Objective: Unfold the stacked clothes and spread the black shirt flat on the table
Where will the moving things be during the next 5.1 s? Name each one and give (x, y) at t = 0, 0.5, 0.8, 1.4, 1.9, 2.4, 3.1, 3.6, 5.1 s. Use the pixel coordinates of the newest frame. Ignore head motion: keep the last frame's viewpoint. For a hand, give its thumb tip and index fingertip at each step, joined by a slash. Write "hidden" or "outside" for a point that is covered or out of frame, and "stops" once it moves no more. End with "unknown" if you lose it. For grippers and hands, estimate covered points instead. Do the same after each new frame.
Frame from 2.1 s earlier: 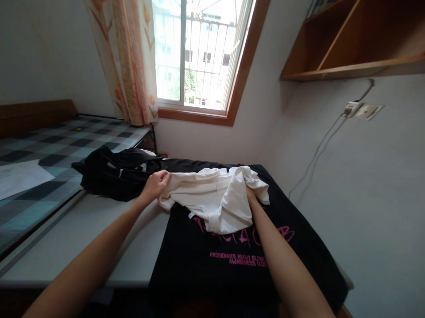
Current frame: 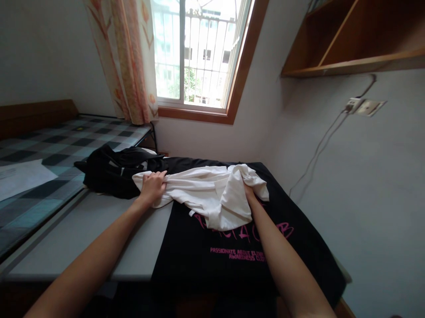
white shirt: (209, 193) (209, 193) (203, 186) (202, 192) (201, 192) (202, 193) (199, 190) (201, 196) (201, 196)
left hand: (165, 181)/(168, 173) (169, 175)/(167, 177) (133, 156)/(135, 159) (174, 186)/(181, 184) (178, 186)/(180, 178) (179, 184)/(178, 183) (162, 165)/(161, 168) (180, 178)/(180, 174) (189, 198)/(187, 195)

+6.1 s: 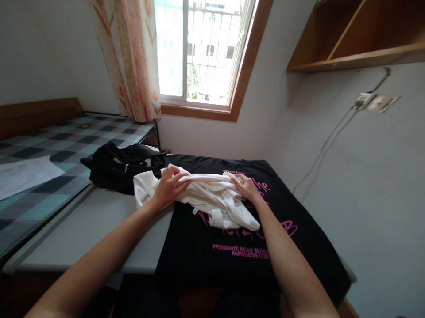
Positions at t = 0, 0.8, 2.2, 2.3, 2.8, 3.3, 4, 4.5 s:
white shirt: (203, 192) (206, 190) (202, 188) (202, 190) (201, 191) (201, 186) (204, 187) (203, 182)
left hand: (188, 180)/(188, 177) (188, 187)/(190, 184) (180, 173)/(185, 169) (185, 175)/(187, 172) (188, 180)/(189, 175) (175, 169)/(170, 162) (195, 204)/(195, 190) (190, 196)/(195, 180)
right hand: (232, 178)/(232, 179) (251, 176)/(249, 171) (240, 171)/(239, 176) (233, 176)/(234, 183) (219, 186)/(221, 188) (255, 168)/(253, 171) (225, 182)/(226, 181) (262, 170)/(260, 172)

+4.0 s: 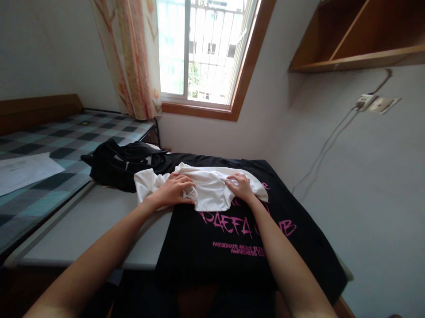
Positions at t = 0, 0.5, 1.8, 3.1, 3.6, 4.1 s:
white shirt: (204, 185) (203, 181) (204, 179) (198, 184) (196, 195) (197, 195)
left hand: (195, 203)/(195, 189) (191, 194)/(195, 178) (194, 200)/(202, 178) (193, 182)/(181, 191) (193, 182)/(198, 171) (196, 187)/(201, 183)
right hand: (225, 181)/(226, 181) (263, 170)/(260, 172) (235, 176)/(228, 168) (217, 182)/(223, 163) (210, 191)/(204, 182) (208, 196)/(200, 191)

